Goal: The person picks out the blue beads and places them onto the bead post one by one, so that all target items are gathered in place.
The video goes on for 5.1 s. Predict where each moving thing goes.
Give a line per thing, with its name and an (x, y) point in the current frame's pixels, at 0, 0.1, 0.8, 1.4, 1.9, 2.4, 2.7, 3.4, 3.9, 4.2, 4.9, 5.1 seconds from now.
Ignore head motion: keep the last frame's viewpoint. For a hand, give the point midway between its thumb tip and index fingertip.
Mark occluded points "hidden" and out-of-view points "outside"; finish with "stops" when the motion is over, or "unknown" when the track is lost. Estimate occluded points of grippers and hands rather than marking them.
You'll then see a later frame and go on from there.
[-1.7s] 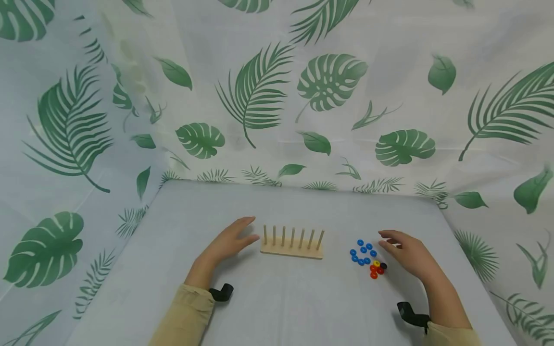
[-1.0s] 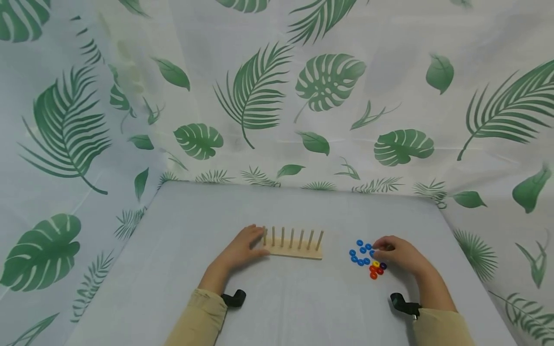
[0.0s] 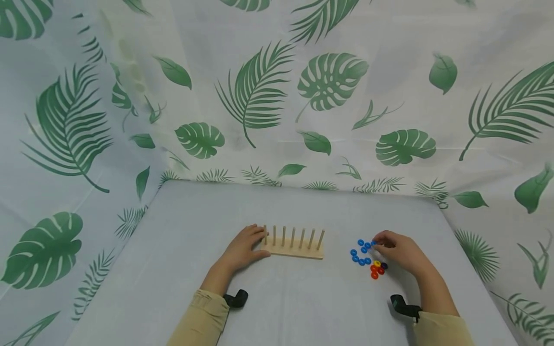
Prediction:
blue bead: (373, 243) (370, 240) (332, 228) (322, 233) (319, 242) (318, 246) stops
right hand: (380, 244) (378, 241) (341, 228) (330, 234) (327, 242) (326, 246) (325, 247) (351, 233) (377, 236) (377, 242) stops

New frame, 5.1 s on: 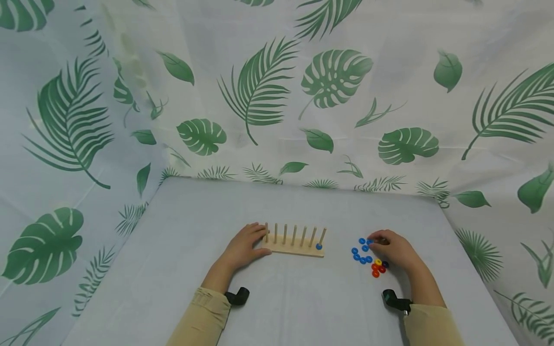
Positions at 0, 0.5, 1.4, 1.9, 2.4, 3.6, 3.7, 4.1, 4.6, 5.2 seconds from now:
blue bead: (370, 241) (368, 229) (333, 225) (325, 228) (323, 235) (320, 244) stops
right hand: (377, 242) (374, 230) (340, 226) (332, 229) (330, 234) (327, 245) (327, 245) (334, 238) (364, 231) (376, 242)

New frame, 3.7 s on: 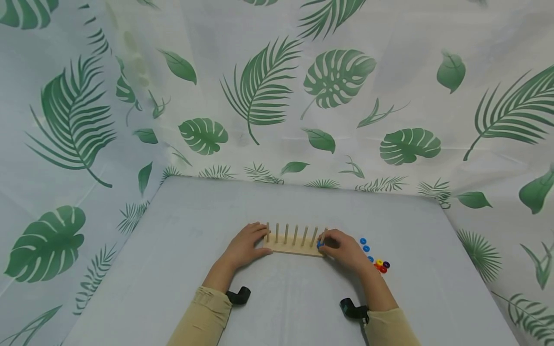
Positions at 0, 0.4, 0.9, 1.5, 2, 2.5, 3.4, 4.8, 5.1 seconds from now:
blue bead: (366, 248) (366, 248) (366, 248) (366, 248) (366, 248) (366, 247) (362, 231) (328, 226) (325, 231)
right hand: (328, 245) (335, 238) (365, 231) (377, 242) (374, 246) (373, 246) (369, 232) (335, 226) (332, 230)

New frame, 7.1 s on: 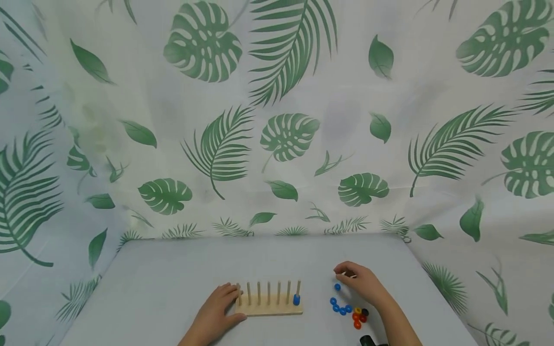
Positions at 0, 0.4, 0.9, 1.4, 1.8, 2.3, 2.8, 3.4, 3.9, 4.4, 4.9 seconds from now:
blue bead: (338, 286) (338, 286) (337, 284) (336, 282) (336, 281) (337, 278) (330, 269) (315, 268) (302, 274) (298, 278) (296, 286)
right hand: (344, 274) (344, 283) (345, 282) (344, 281) (344, 281) (344, 277) (336, 270) (321, 268) (309, 274) (305, 278) (305, 286)

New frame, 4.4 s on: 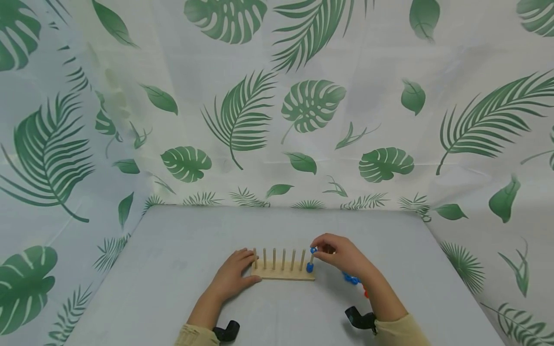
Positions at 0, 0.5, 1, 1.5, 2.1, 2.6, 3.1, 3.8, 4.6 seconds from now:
blue bead: (313, 251) (311, 259) stops
right hand: (321, 251) (320, 259) (319, 264) (319, 264) (335, 261) (360, 263) (369, 271) (366, 271) (364, 269)

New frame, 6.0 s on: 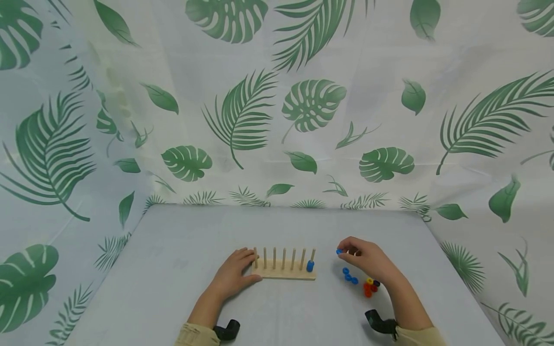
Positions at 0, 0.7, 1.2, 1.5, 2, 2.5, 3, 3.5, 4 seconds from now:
blue bead: (339, 251) (319, 247) (314, 251) (313, 255) (312, 259) stops
right hand: (346, 253) (326, 248) (321, 252) (320, 256) (320, 260) (319, 262) (335, 259) (356, 265) (360, 273)

